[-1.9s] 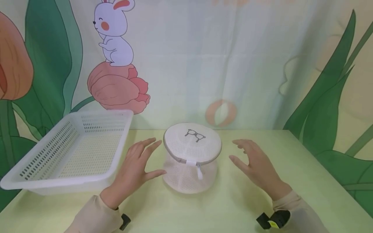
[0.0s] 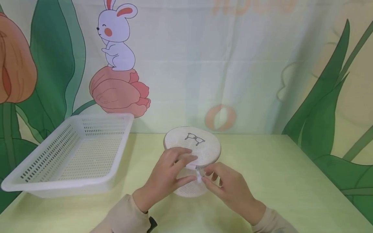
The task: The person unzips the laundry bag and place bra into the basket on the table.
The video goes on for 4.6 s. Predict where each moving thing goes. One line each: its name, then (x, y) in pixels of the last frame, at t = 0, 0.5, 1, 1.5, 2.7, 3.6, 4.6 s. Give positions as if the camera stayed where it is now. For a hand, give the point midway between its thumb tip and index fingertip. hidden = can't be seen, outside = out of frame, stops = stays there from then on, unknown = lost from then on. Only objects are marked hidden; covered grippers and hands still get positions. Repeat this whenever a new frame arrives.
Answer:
left hand: (195, 164) (196, 163) (196, 164) (195, 164) (193, 165) (188, 162) (186, 161)
right hand: (204, 171) (202, 172) (200, 174) (199, 175) (200, 177) (202, 173) (203, 173)

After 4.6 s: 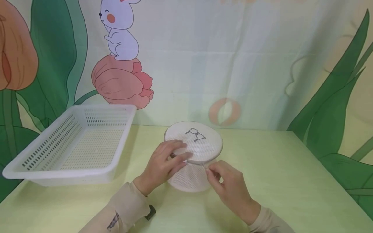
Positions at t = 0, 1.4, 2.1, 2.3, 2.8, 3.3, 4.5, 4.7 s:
left hand: (189, 155) (181, 149) (179, 148) (179, 147) (179, 147) (184, 150) (199, 159) (199, 160)
right hand: (207, 168) (211, 165) (212, 164) (212, 164) (213, 163) (211, 164) (208, 167) (206, 168)

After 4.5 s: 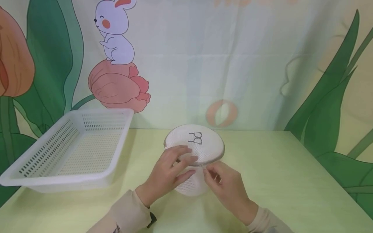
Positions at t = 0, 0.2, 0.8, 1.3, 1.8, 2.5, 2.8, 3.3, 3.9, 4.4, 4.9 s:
left hand: (196, 161) (196, 162) (194, 162) (192, 163) (191, 163) (188, 161) (187, 160) (186, 159) (183, 157) (181, 156) (180, 156)

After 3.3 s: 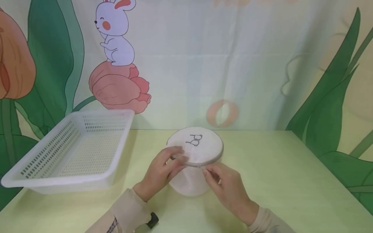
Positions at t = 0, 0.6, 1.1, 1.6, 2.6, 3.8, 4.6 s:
left hand: (187, 160) (184, 158) (182, 157) (181, 156) (179, 156) (176, 153) (173, 151)
right hand: (204, 169) (205, 167) (206, 166) (206, 165) (207, 165) (210, 163) (211, 162)

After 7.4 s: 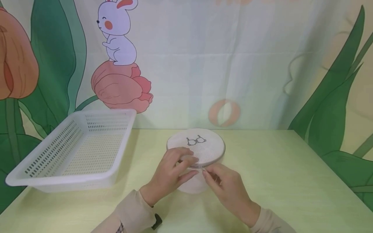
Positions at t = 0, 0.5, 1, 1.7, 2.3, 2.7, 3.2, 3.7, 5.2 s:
left hand: (197, 163) (196, 163) (195, 163) (192, 163) (191, 162) (191, 162) (189, 160) (188, 159) (186, 157)

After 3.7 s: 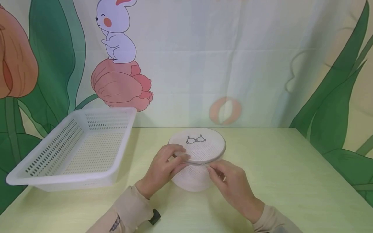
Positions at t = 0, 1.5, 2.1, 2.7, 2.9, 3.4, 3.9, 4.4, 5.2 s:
left hand: (188, 158) (186, 156) (186, 155) (184, 154) (184, 154) (183, 153) stops

